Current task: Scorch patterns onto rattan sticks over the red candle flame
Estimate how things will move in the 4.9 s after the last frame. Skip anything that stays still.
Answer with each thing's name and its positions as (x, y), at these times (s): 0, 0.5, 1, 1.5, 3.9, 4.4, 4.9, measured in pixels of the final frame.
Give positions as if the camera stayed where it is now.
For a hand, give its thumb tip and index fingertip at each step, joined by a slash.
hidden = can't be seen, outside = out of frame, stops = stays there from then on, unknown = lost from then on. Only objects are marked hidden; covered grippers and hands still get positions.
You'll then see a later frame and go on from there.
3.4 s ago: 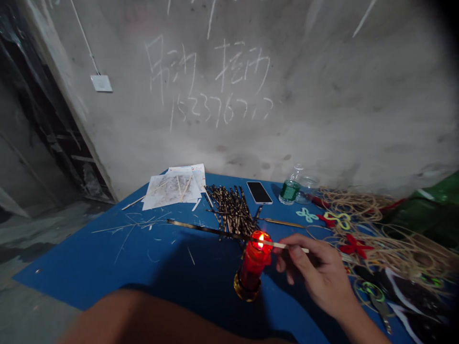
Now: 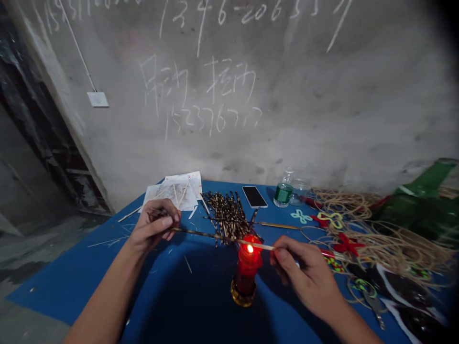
left hand: (171, 221)/(175, 224) (178, 210)/(178, 213) (175, 209)/(176, 210) (174, 208)/(176, 209) (181, 202)/(178, 207) stops
right hand: (272, 247)/(273, 269) (294, 224)/(290, 219) (285, 227)/(280, 224) (285, 231)/(277, 226) unknown

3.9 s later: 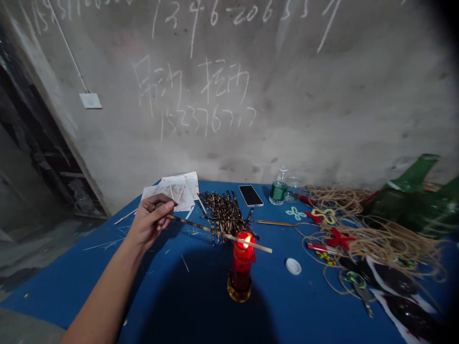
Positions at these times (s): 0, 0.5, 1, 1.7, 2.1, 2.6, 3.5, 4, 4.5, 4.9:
thin rattan stick with scorch marks and a pale tip: (214, 231) (214, 231) (214, 231) (214, 230) (214, 229) (214, 230) (214, 225) (212, 223) (209, 222) (203, 220)
left hand: (175, 203)/(173, 207) (176, 203)/(173, 208) (174, 202)/(173, 206) (176, 201)/(174, 204) (176, 202)/(174, 204) (175, 201)/(173, 203) (174, 199)/(172, 203) (173, 197)/(170, 204) (174, 197)/(172, 196) (169, 195)/(165, 195)

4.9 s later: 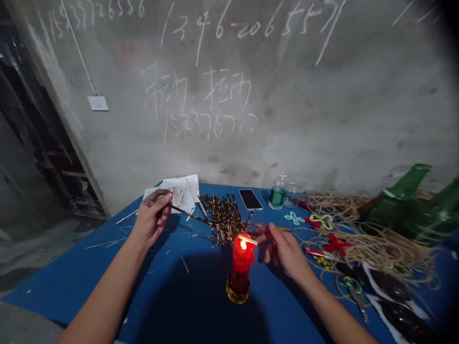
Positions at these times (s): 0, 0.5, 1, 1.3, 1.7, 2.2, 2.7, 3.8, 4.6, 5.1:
left hand: (173, 195)/(169, 196) (172, 195)/(168, 196) (171, 194)/(167, 196) (170, 193)/(164, 198) (167, 193)/(161, 197) (167, 193)/(160, 197) (170, 195)/(165, 192) (174, 198)/(170, 195) (178, 199)/(175, 197) (180, 202)/(177, 199)
right hand: (268, 222)/(256, 233) (265, 225)/(256, 234) (261, 228)/(256, 236) stops

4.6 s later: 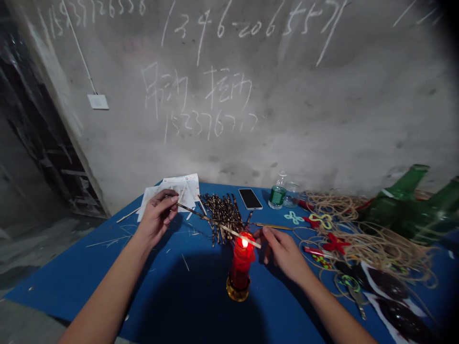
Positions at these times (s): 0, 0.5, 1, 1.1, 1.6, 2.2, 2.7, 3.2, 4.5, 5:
thin rattan stick with scorch marks and a pale tip: (209, 221) (213, 223) (215, 224) (216, 224) (214, 224) (208, 222) (211, 223) (216, 225) (233, 234) (235, 235)
left hand: (179, 198)/(176, 196) (181, 201)/(179, 198) (181, 202)/(179, 200) (181, 202)/(179, 200) (179, 201)/(178, 198) (175, 198)/(173, 196) (177, 199)/(176, 197) (182, 202)/(180, 199) (192, 208)/(190, 207) (194, 209)/(191, 207)
right hand: (261, 226)/(256, 237) (261, 227)/(255, 237) (260, 228)/(254, 238) (260, 228)/(254, 238) (258, 229)/(254, 240) (257, 230)/(256, 243) (257, 230)/(255, 243) (256, 231)/(255, 246) (246, 286)/(236, 252) (240, 298)/(234, 269)

